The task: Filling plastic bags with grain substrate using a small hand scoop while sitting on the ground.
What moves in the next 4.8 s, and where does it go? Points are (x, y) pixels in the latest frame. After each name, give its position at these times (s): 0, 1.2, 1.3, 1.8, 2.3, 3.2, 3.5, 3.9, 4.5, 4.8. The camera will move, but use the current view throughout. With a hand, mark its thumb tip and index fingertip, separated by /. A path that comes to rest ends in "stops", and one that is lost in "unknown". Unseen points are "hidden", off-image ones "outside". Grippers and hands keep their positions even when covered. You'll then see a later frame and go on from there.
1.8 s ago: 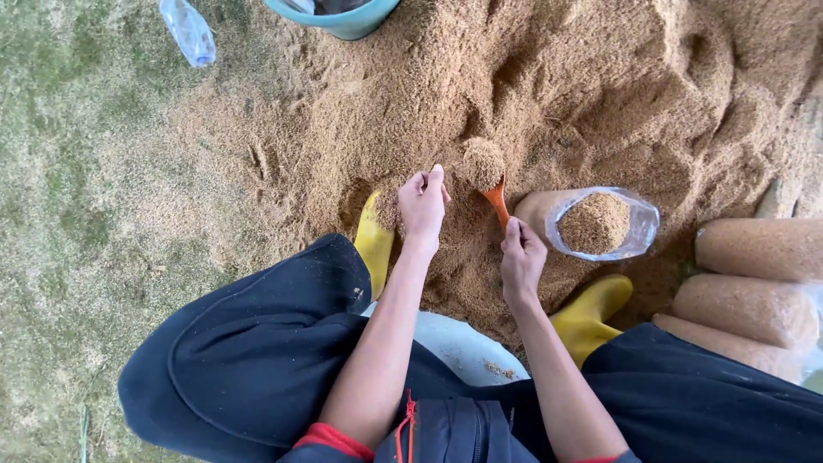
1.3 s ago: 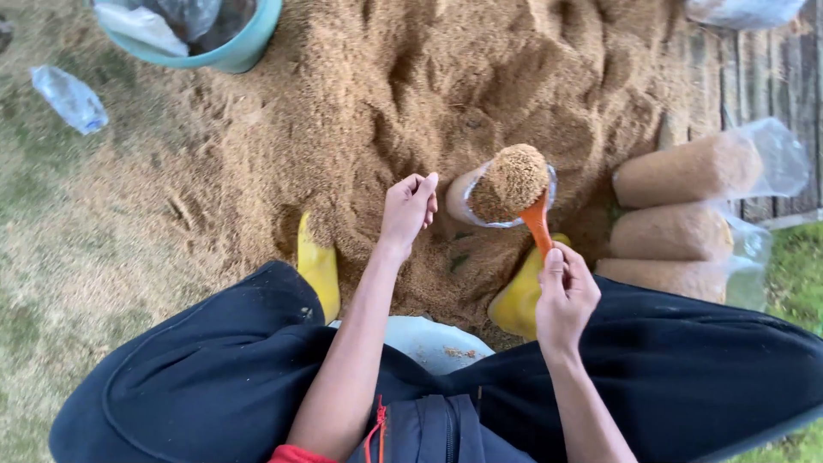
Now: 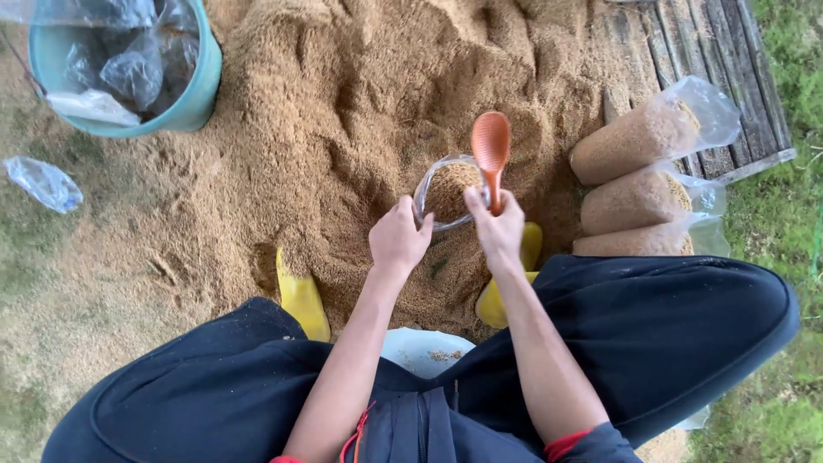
orange plastic scoop: (491, 154) (478, 162) (481, 158) (491, 158) (470, 172) (495, 155) (478, 162) stops
clear plastic bag full of grain: (450, 193) (449, 215) (449, 217) (458, 211) (459, 216) (458, 220) (452, 216) stops
left hand: (435, 217)/(417, 220) (408, 218)/(408, 236) (416, 225)/(409, 239) (418, 226)/(409, 249) (429, 226)/(422, 240) (431, 228)/(414, 244) (422, 227)/(413, 242) (429, 231)/(411, 243) (429, 228)/(417, 240) (432, 226)/(422, 238)
right hand: (466, 189)/(479, 198) (495, 198)/(503, 216) (493, 203)/(499, 211) (501, 204)/(507, 212) (503, 210)/(504, 211) (501, 203)/(505, 214) (486, 203)/(495, 216) (481, 205)/(490, 210) stops

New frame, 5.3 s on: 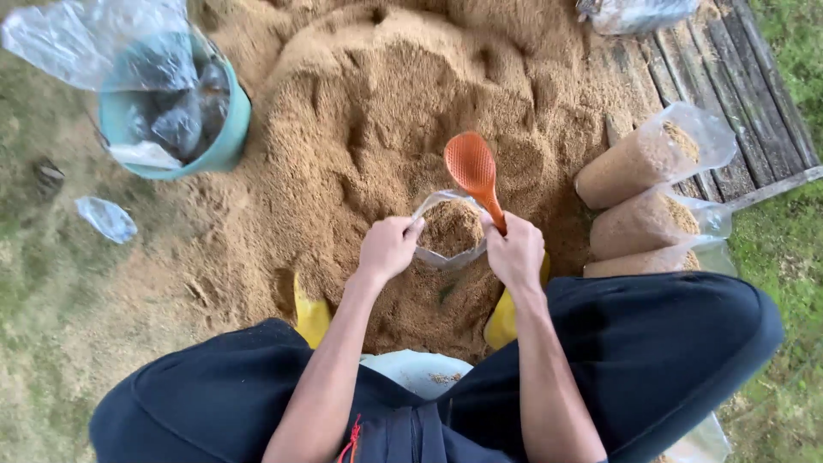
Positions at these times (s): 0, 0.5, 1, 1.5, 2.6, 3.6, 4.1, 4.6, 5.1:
orange plastic scoop: (477, 175) outside (760, 228) (653, 312) (591, 158) (289, 227) (300, 176) (318, 170) (397, 186)
clear plastic bag full of grain: (449, 229) (717, 184) (686, 247) (617, 320) (550, 352) hidden hidden hidden hidden
thin clear plastic bag: (144, 156) (144, 156) (144, 156) (144, 156) (144, 156) (144, 156) (149, 167) (229, 139) (284, 197)
left hand: (422, 226)/(421, 248) (658, 43)/(614, 89) (656, 200)/(645, 208) (599, 284)/(595, 288) (592, 232)/(583, 205) (162, 175)/(146, 132) (178, 169)/(178, 161) (246, 145)/(229, 137) (329, 263)/(334, 257)
right hand: (485, 218)/(483, 241) (798, 210)/(764, 274) (729, 285)/(725, 318) (650, 350)/(648, 378) (553, 229)/(550, 202) (303, 249)/(308, 250) (312, 212)/(312, 212) (329, 209)/(332, 209) (405, 241)/(399, 225)

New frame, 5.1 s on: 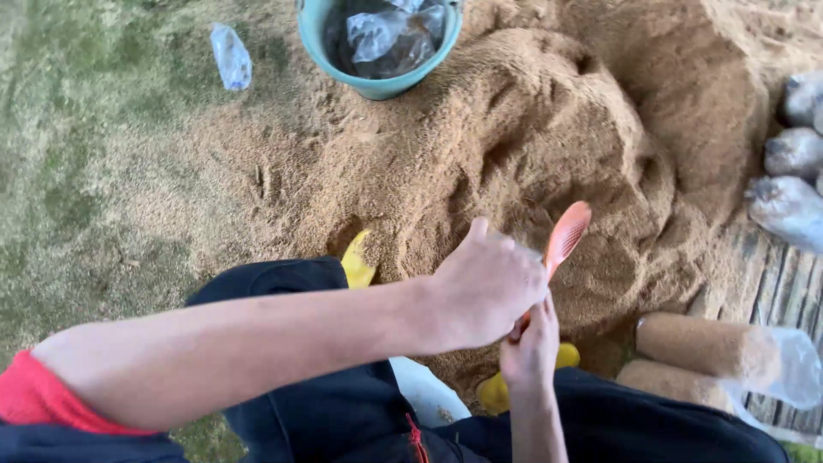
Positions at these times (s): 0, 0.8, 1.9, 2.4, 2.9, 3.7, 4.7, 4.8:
orange plastic scoop: (562, 242) (549, 271) (512, 266) (557, 271) (552, 273) (600, 291) (565, 274) (566, 273)
thin clear plastic bag: (449, 174) (493, 331) (473, 272) (490, 265) (504, 273) (492, 277) (519, 297) (522, 298)
left hand: (513, 291)/(516, 287) (532, 314)/(535, 323) (447, 196)/(457, 195) (462, 193)/(485, 182) (474, 208)/(499, 204) (447, 219)/(455, 210) (487, 311)/(474, 315) (492, 314)/(473, 315)
right hand: (536, 293)/(533, 272) (519, 304)/(518, 289) (473, 318)/(483, 318) (521, 299)/(518, 298) (532, 300)/(527, 309) (565, 308)/(564, 318) (520, 303)/(527, 318) (515, 303)/(527, 318)

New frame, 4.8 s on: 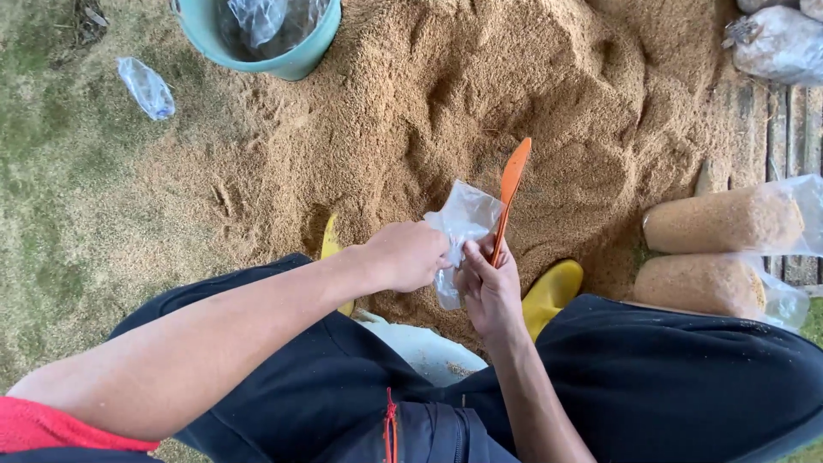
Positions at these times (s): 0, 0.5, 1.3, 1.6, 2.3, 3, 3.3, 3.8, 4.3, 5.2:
orange plastic scoop: (509, 193) (500, 191) (519, 182) (513, 181) (506, 91) (475, 80) (463, 131) (448, 198) (482, 150) (456, 205)
thin clear plastic bag: (462, 234) (455, 235) (448, 242) (450, 218) (376, 185) (367, 156) (369, 173) (363, 184) (378, 167) (425, 203)
left hand: (445, 259)/(431, 267) (454, 260)/(431, 282) (394, 230)/(421, 219) (426, 226)/(428, 181) (370, 205)/(382, 164) (387, 160)/(406, 149) (396, 176)/(401, 165) (377, 189)/(375, 180) (367, 174)/(380, 149) (417, 207)/(428, 184)
right hand: (466, 241)/(483, 253) (449, 243)/(473, 256) (478, 242)/(501, 266) (477, 239)/(496, 265) (518, 124)/(515, 113) (489, 122)/(484, 108) (443, 212)/(435, 210) (462, 216)/(460, 216) (507, 182)/(497, 187) (492, 234)/(483, 225)

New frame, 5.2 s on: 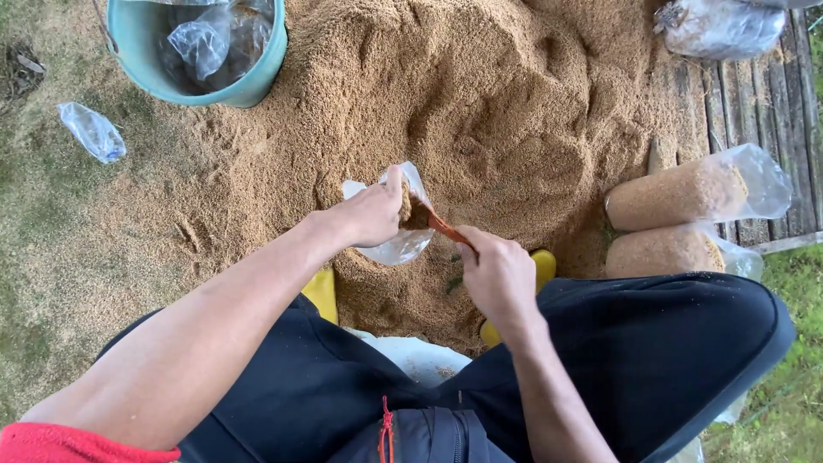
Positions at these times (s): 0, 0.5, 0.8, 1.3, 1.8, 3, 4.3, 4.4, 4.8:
orange plastic scoop: (427, 217) (474, 159) (453, 221) (433, 190) (455, 181) (440, 231) (409, 204) (408, 211) (404, 209)
thin clear plastic bag: (396, 219) (376, 192) (375, 183) (365, 182) (379, 186) (376, 194) (395, 210) (391, 217) (383, 218)
left hand: (389, 224)/(397, 200) (356, 196)/(365, 187) (353, 186)/(364, 167) (336, 177)/(352, 173) (360, 194)/(364, 162) (341, 192)/(346, 189) (372, 215)/(392, 180) (364, 222)/(385, 190) (353, 211)/(363, 201)
right hand: (465, 241)/(456, 232) (496, 205)/(493, 191) (461, 249)/(455, 247) (458, 216)/(453, 216) (494, 199)/(493, 203) (460, 257)/(452, 254) (448, 224)/(427, 215) (448, 225)/(427, 217) (440, 223)/(432, 210)

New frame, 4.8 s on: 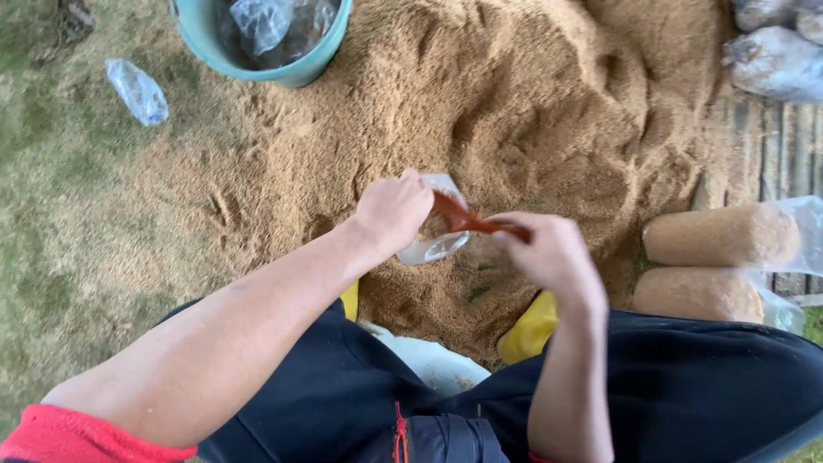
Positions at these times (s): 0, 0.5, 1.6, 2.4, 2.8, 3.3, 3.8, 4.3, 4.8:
orange plastic scoop: (460, 217) (485, 212) (512, 186) (553, 134) (436, 246) (492, 194) (493, 222) (523, 171) (431, 259)
thin clear plastic bag: (433, 223) (426, 209) (437, 195) (431, 172) (418, 184) (435, 192) (453, 215) (438, 184) (423, 173)
left hand: (405, 211)/(415, 202) (400, 208)/(406, 187) (422, 186)/(431, 166) (391, 185)/(420, 150) (376, 191)/(397, 165) (399, 189)/(424, 160) (421, 209)/(453, 172) (404, 190)/(419, 160) (384, 189)/(399, 166)
right hand: (497, 238)/(489, 223) (490, 249)/(489, 233) (555, 201)/(555, 205) (548, 184)/(555, 177) (442, 257)/(442, 248) (516, 216)/(514, 215) (529, 242)/(527, 240) (552, 215)/(548, 207) (450, 277)/(442, 271)

